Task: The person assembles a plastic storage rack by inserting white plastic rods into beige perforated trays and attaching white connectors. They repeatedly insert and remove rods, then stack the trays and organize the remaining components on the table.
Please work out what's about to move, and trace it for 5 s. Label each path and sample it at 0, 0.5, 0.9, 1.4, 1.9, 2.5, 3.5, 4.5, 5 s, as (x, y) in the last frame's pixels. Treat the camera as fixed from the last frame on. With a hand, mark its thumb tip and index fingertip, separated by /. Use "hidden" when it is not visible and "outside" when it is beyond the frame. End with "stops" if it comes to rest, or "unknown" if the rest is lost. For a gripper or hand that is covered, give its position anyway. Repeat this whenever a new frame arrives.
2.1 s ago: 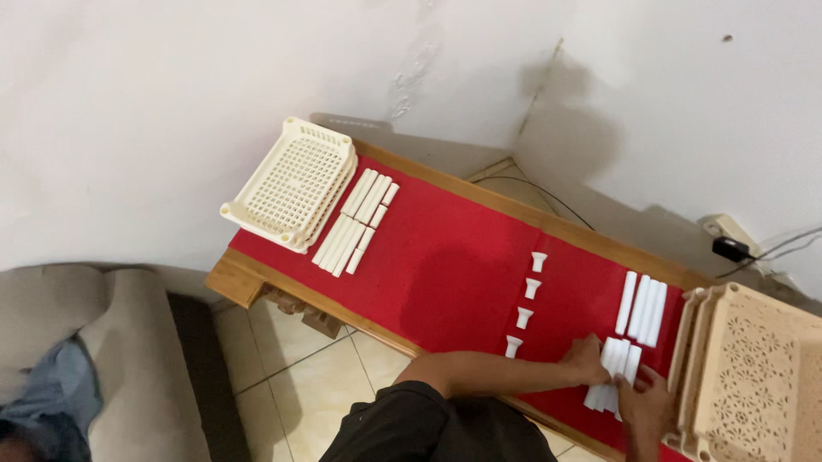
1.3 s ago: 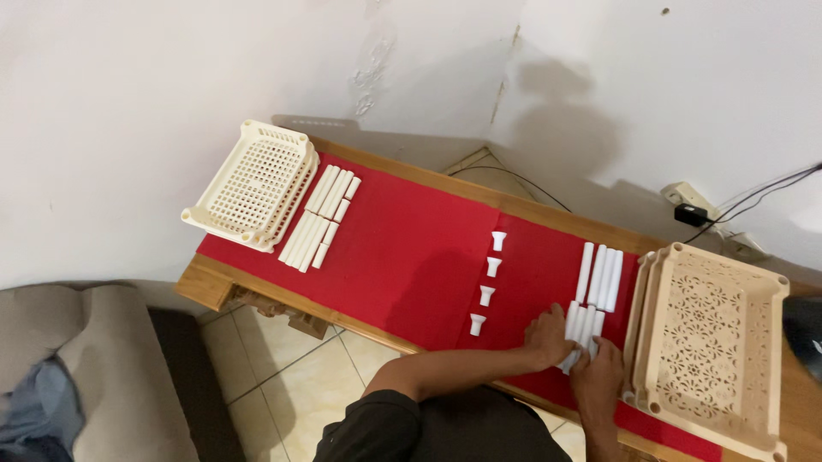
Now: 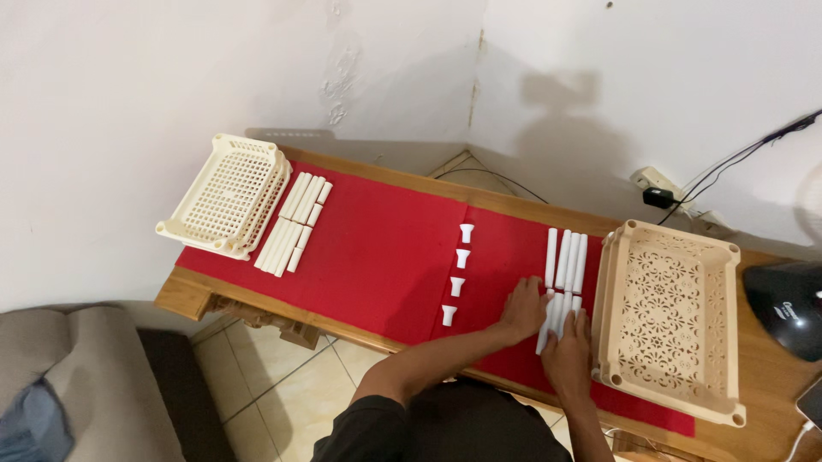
white flared connector: (466, 232) (466, 232) (466, 232) (466, 232) (466, 232) hidden (513, 231) (549, 225) (549, 221)
white flared connector: (462, 258) (462, 258) (462, 258) (462, 258) (462, 258) hidden (514, 251) (548, 237) (549, 234)
single white plastic rod: (551, 257) (556, 256) (559, 257) (564, 243) stops
left hand: (552, 296)/(539, 284) (556, 283)/(553, 256) (559, 280)/(553, 254) (562, 279)/(553, 250) (567, 281)/(553, 251) (488, 231)/(489, 224) (514, 234)/(510, 229) (547, 230)/(544, 227) (546, 227)/(544, 214)
right hand: (550, 330)/(572, 310) (548, 322)/(570, 300) (551, 314)/(571, 292) (567, 283)/(581, 271) (568, 284)/(583, 270) (501, 265)/(506, 249) (510, 256)/(523, 254) (536, 248)/(554, 243) (539, 243)/(560, 235)

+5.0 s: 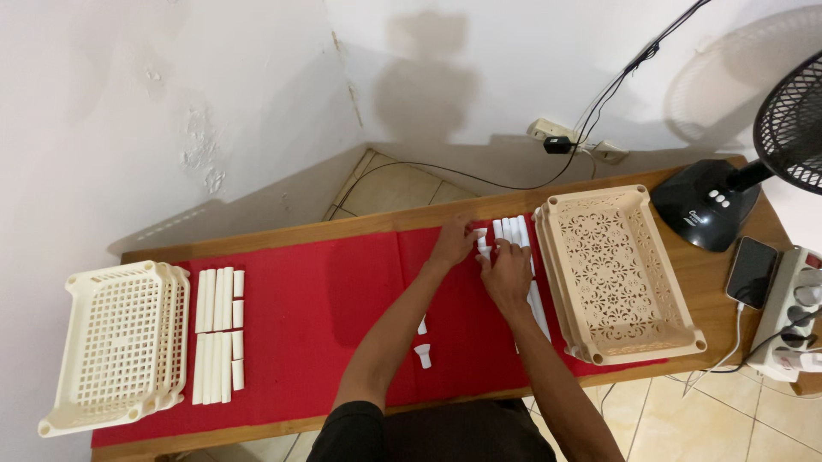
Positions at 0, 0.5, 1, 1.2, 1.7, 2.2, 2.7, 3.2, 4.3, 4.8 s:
white flared connector: (423, 327) (423, 327) (425, 325) (430, 323) (474, 313) (491, 309) (493, 308) (495, 322) stops
white flared connector: (424, 355) (424, 355) (426, 354) (435, 349) (481, 328) (490, 324) (494, 322) (501, 313) hidden hidden
left hand: (482, 233)/(475, 220) (433, 291)/(428, 287) (423, 323)/(421, 315) (429, 319)/(428, 312) (472, 306)/(473, 301) (488, 303)/(488, 297) (490, 302)/(488, 293) (428, 292)/(425, 282) (350, 321)/(346, 301) (355, 323)/(351, 303)
right hand: (480, 258)/(497, 242) (452, 318)/(464, 305) (417, 362)/(435, 342) (427, 352)/(446, 336) (473, 333)/(495, 322) (482, 327)/(502, 318) (486, 325)/(507, 313) (480, 303)/(492, 282) (449, 320)/(457, 287) (447, 324)/(452, 291)

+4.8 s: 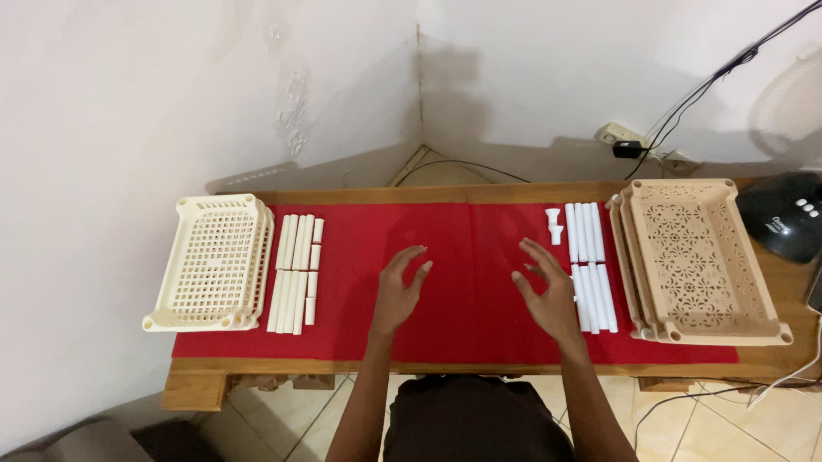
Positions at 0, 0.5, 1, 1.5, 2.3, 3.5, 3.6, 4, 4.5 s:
left hand: (429, 264)/(424, 248) (433, 266)/(430, 253) (438, 268)/(436, 256) (441, 266)/(438, 254) (442, 263)/(440, 250) (442, 271)/(438, 259) (442, 272)/(439, 259) (443, 273)/(441, 261) (446, 266)/(443, 253)

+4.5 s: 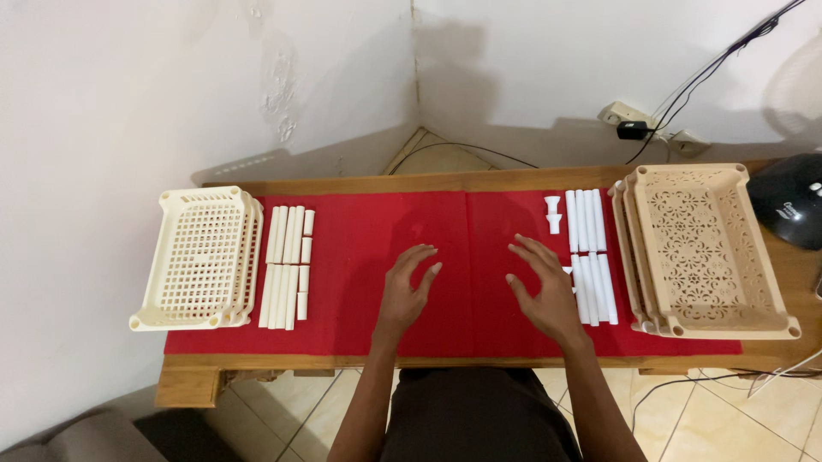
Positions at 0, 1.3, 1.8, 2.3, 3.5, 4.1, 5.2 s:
left hand: (439, 266)/(436, 252) (438, 268)/(436, 255) (440, 269)/(438, 256) (442, 266)/(441, 252) (422, 266)/(433, 250) (387, 271)/(411, 251) (455, 302)/(450, 277)
right hand: (506, 279)/(509, 248) (505, 280)/(508, 249) (507, 282)/(510, 251) (505, 277)/(508, 244) (523, 271)/(517, 245) (573, 272)/(540, 253) (498, 305)/(503, 267)

